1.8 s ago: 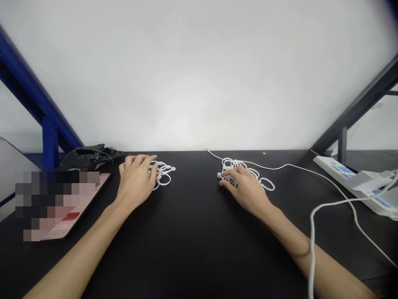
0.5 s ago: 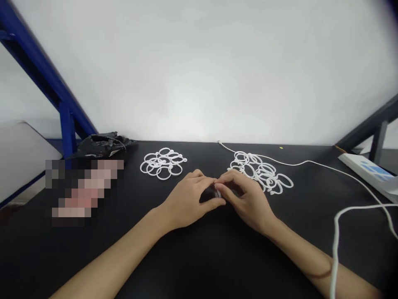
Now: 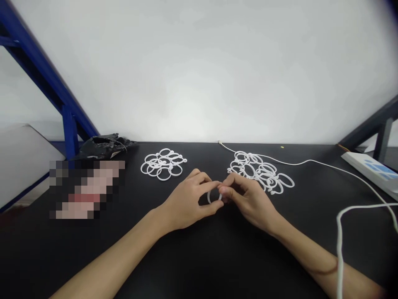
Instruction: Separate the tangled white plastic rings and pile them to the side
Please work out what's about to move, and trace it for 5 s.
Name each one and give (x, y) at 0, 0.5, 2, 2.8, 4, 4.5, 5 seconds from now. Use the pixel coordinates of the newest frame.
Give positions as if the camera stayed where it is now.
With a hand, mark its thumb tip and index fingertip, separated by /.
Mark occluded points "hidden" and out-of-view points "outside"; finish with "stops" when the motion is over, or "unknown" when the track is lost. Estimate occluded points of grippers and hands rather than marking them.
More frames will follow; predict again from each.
white plastic ring: (215, 196) (173, 167) hidden hidden hidden hidden hidden
white plastic ring: hidden (237, 172) (209, 187) (169, 164) hidden hidden hidden
white plastic ring: hidden hidden hidden (237, 175) (214, 191) (213, 193) (163, 165)
white plastic ring: hidden hidden (234, 168) (234, 168) (234, 168) (234, 168) (216, 173)
left hand: (220, 202)/(223, 192) (181, 169)/(180, 154) (212, 197)/(213, 177) (182, 167)/(175, 154) (217, 200)/(216, 181) (216, 200)/(220, 185) (172, 165)/(168, 157)
right hand: (218, 186)/(223, 195) (232, 173)/(231, 170) (220, 189)/(216, 186) (227, 175)/(227, 167) (217, 186)/(218, 185) (219, 188)/(223, 195) (219, 184)/(219, 177)

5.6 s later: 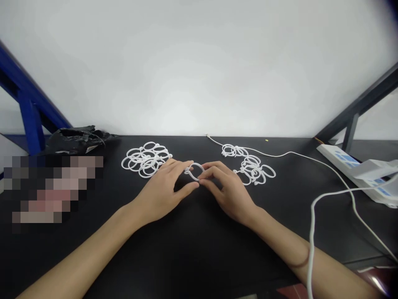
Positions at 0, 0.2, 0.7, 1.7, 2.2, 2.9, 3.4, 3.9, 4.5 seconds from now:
white plastic ring: (196, 172) (194, 173) (195, 189) (146, 153) hidden hidden hidden hidden hidden
white plastic ring: hidden hidden hidden (232, 171) (218, 169) (194, 177) (195, 178) (186, 169) (194, 179)
left hand: (197, 182)/(194, 164) (196, 177)/(196, 163) (200, 192)/(203, 180) (147, 149)/(150, 142) (173, 165)/(178, 156) (192, 184)/(191, 186) (192, 184)/(190, 187) (187, 176)/(185, 179) (196, 185)/(193, 188)
right hand: (202, 180)/(199, 181) (199, 183)/(199, 184) (201, 180)/(206, 187) (225, 175)/(225, 173) (218, 182)/(212, 170) (211, 187)/(198, 184) (211, 183)/(200, 181) (212, 183)/(200, 181) (201, 186)/(200, 180)

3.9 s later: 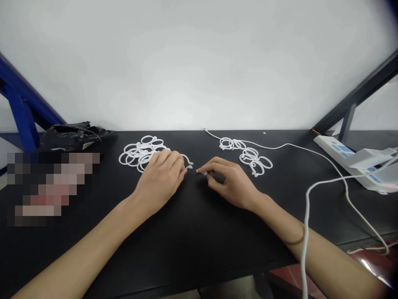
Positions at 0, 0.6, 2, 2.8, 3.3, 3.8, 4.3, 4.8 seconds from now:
white plastic ring: (183, 162) (191, 171) (147, 153) hidden hidden hidden hidden hidden
white plastic ring: (208, 173) hidden (206, 164) (193, 178) (176, 157) (149, 149) hidden hidden
white plastic ring: hidden hidden hidden hidden hidden hidden (228, 144) (206, 161)
left hand: (185, 169)/(183, 172) (194, 177)/(191, 180) (152, 150)/(153, 141) (195, 185)/(197, 167) (182, 164)/(179, 149) (154, 150)/(152, 137) (179, 165)/(181, 151) (184, 173)/(188, 164)
right hand: (210, 175)/(198, 173) (199, 178)/(197, 172) (213, 173)/(211, 172) (205, 177)/(200, 177) (210, 162)/(208, 152) (219, 157)/(223, 147) (219, 156)/(226, 147) (210, 171)/(210, 169)

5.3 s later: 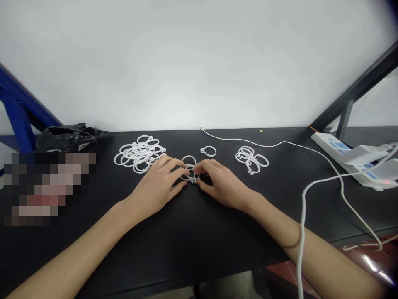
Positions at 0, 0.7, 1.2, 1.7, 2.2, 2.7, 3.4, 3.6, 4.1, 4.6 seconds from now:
white plastic ring: (188, 174) (186, 168) (179, 170) (185, 178) (190, 182) (146, 150) hidden hidden hidden hidden
white plastic ring: hidden (193, 175) (209, 169) (210, 168) (211, 168) (213, 167) (210, 167) (208, 168) (191, 169) (184, 173)
left hand: (186, 180)/(188, 176) (183, 177)/(185, 175) (181, 175)/(185, 162) (192, 182)/(191, 167) (197, 187)/(194, 173) (155, 146)/(157, 137) (131, 140)/(137, 138) (155, 148)/(161, 143) (188, 174)/(196, 157) (193, 179)/(190, 164)
right hand: (200, 181)/(195, 174) (199, 178)/(195, 174) (204, 167)/(199, 164) (195, 175)/(191, 175) (195, 175)/(198, 180) (201, 165)/(202, 160) (202, 172)/(205, 165) (204, 174)/(204, 171) (198, 173)/(192, 172) (201, 172)/(189, 168)

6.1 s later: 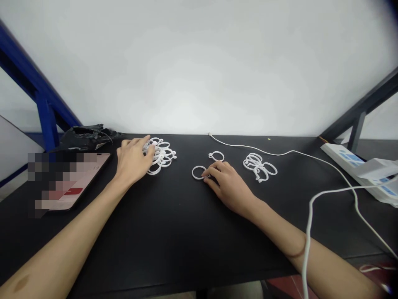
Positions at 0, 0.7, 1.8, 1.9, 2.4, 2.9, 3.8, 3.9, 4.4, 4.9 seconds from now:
white plastic ring: (200, 172) (193, 176) (194, 191) (194, 191) (191, 175) (154, 153) hidden hidden hidden hidden
white plastic ring: (217, 156) (217, 156) (217, 156) (217, 156) (217, 156) (216, 156) (211, 162) (211, 162) (208, 164) (208, 165)
left hand: (154, 144)/(152, 137) (199, 187)/(198, 162) (202, 203)/(190, 189) (203, 204)/(189, 191) (198, 183)/(192, 170) (161, 148)/(157, 136) (176, 164)/(170, 144) (181, 168)/(175, 146) (174, 159)/(160, 141) (176, 160)/(170, 148)
right hand: (206, 179)/(202, 177) (204, 177)/(198, 173) (201, 183)/(198, 186) (201, 183)/(199, 187) (204, 173)/(202, 168) (211, 169)/(210, 164) (210, 173)/(205, 169) (210, 173)/(205, 170) (210, 175)/(203, 173) (209, 176)/(203, 174)

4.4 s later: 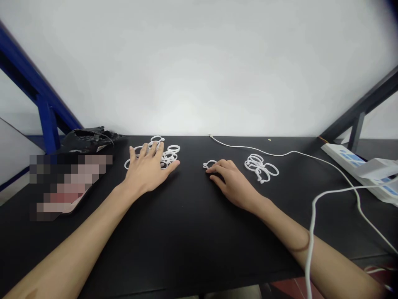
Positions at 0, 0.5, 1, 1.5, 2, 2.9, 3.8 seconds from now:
white plastic ring: (211, 165) (211, 166) (211, 166) (211, 167) (199, 174) (195, 176) (196, 179)
left hand: (177, 161)/(162, 143) (179, 161)/(172, 150) (176, 162)/(162, 146) (178, 160)/(164, 144) (194, 173)/(197, 171) (203, 183)/(203, 168) (204, 190)/(202, 173)

